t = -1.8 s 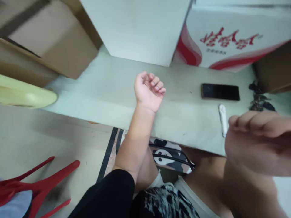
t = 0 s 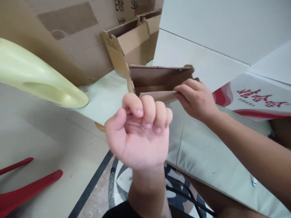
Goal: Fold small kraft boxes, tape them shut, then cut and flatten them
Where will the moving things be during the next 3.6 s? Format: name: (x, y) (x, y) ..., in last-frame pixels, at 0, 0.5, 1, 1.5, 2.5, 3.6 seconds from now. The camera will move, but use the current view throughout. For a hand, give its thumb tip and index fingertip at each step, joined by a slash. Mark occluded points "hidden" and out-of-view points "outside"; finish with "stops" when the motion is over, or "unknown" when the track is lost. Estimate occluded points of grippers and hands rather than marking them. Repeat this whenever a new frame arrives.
small kraft cardboard box: (157, 85) (280, 137) outside (290, 152) outside outside
left hand: (122, 84)/(139, 123) (233, 109)/(234, 105) (237, 121)/(236, 116) unknown
right hand: (177, 93)/(173, 93) (259, 146)/(252, 143) outside outside outside outside/(286, 145)

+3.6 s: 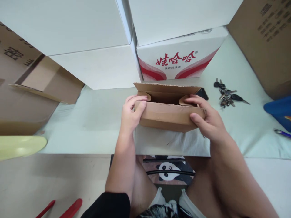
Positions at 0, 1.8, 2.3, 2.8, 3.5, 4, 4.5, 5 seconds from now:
small kraft cardboard box: (168, 109) (167, 103) (172, 115) (168, 120) (176, 117) stops
white utility knife: (205, 135) (205, 135) (205, 135) (205, 135) (205, 135) (204, 133) (214, 128) (236, 117)
left hand: (142, 99)/(147, 100) (131, 94)/(141, 98) unknown
right hand: (190, 115)/(184, 102) (201, 122)/(196, 91) (200, 109)/(200, 90) (192, 110)/(189, 98) (203, 102)/(198, 96) (194, 112)/(195, 111) unknown

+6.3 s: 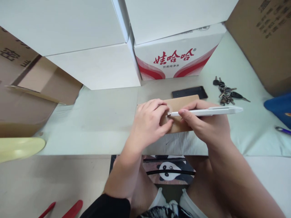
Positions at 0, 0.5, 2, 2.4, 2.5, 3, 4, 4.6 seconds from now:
white utility knife: (207, 112) (204, 110) (259, 104) (209, 96) (199, 99) hidden hidden hidden
left hand: (169, 118)/(169, 113) (169, 119)/(169, 113) (169, 119)/(169, 113) (169, 121)/(170, 114) (169, 122)/(170, 115) (170, 121)/(168, 121) (144, 103)/(146, 111) (149, 105)/(153, 114)
right hand: (174, 110)/(181, 115) (175, 108)/(181, 116) (226, 103)/(234, 102) (201, 105)/(200, 103) (196, 107)/(194, 107) (190, 111)/(191, 114) (198, 116)/(189, 107) (198, 111)/(195, 114)

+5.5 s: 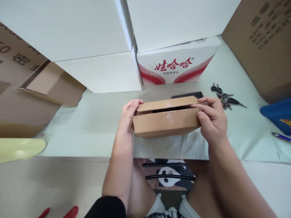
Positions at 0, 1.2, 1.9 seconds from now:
left hand: (141, 102)/(142, 103) (157, 118)/(150, 112) (156, 115)/(151, 111)
right hand: (198, 111)/(189, 109) (184, 119)/(179, 116) (184, 120)/(181, 116)

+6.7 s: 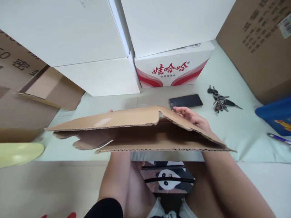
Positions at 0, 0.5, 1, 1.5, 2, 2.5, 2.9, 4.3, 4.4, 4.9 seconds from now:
small kraft cardboard box: (145, 128) (142, 133) (169, 97) (171, 90) (173, 86) outside (262, 52) (216, 62) stops
right hand: (186, 122)/(176, 112) (170, 130)/(164, 119) (179, 121)/(177, 117) (188, 116)/(186, 109) (192, 116)/(190, 117) (280, 101)/(272, 88) (230, 92)/(218, 91) (192, 109)/(188, 109) (190, 111)/(187, 111) (159, 133)/(159, 129)

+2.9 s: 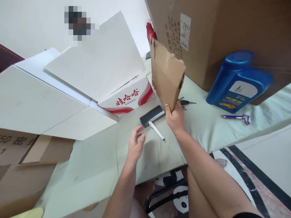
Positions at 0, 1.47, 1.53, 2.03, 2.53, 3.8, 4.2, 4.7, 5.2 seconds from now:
small kraft cardboard box: (166, 74) (145, 90) stops
small kraft cardboard box: (45, 151) (45, 151) (45, 151) (45, 151) (32, 187) (137, 138) (134, 152) (128, 153) (129, 146)
left hand: (144, 133)/(143, 128) (132, 126)/(128, 134) (126, 134)/(122, 143) (105, 159)/(107, 167) (37, 191)/(17, 197) (92, 163)/(97, 166) (96, 156)/(100, 155) (94, 160)/(97, 153) (90, 163)/(102, 151)
right hand: (166, 104)/(164, 103) (156, 123)/(155, 123) (156, 124)/(155, 125) (137, 155)/(138, 150) (102, 185)/(102, 177) (144, 126)/(142, 119) (137, 133)/(140, 130) (135, 141)/(134, 145) (135, 136)/(135, 132)

